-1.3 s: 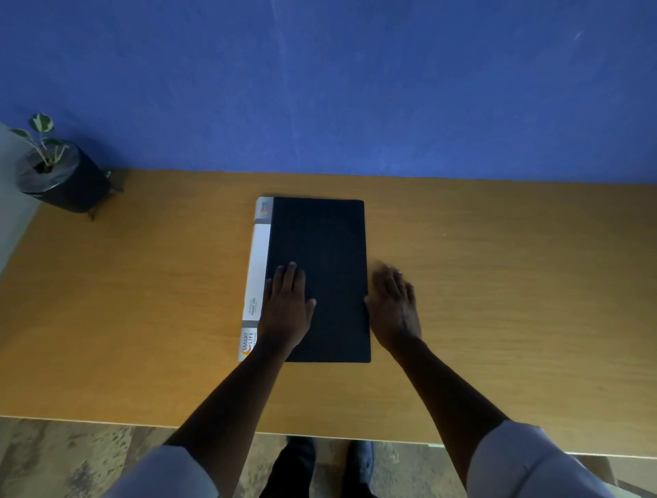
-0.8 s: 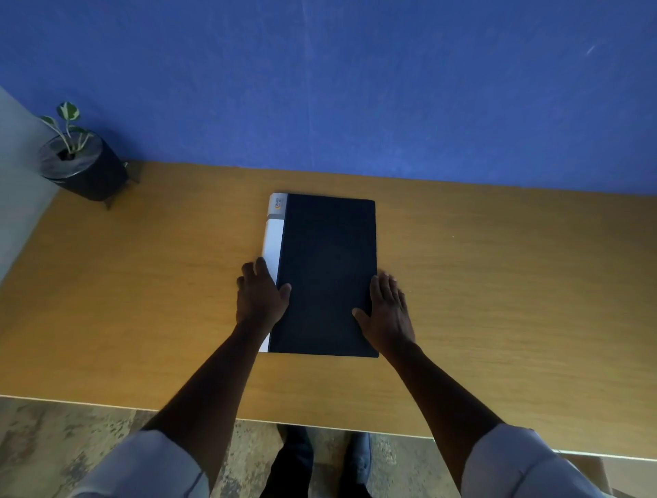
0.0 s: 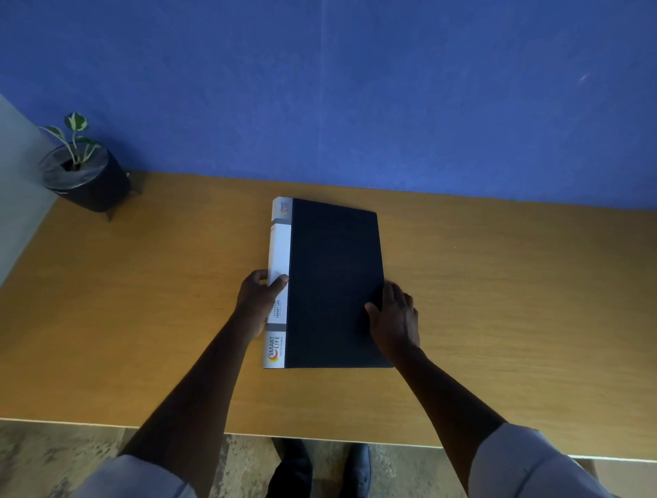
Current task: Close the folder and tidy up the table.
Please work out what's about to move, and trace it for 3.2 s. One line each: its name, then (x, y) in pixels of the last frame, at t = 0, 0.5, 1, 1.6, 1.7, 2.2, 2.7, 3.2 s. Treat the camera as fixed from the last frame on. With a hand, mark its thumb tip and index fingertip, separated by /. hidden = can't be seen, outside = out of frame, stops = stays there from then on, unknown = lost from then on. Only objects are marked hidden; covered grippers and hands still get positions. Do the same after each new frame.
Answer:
black folder with white spine: (328, 283) (275, 273) (242, 257) (241, 244) stops
left hand: (287, 275)/(278, 276) (223, 271)/(223, 274) (193, 249)/(194, 244) (195, 236)/(184, 230) (195, 236)/(183, 228) (218, 244)/(205, 215) (220, 249)/(210, 224) (221, 249)/(210, 223)
right hand: (369, 303)/(386, 281) (323, 272)/(340, 251) (283, 259)/(297, 238) (276, 250)/(295, 229) (278, 251)/(296, 229) (276, 254)/(291, 233) stops

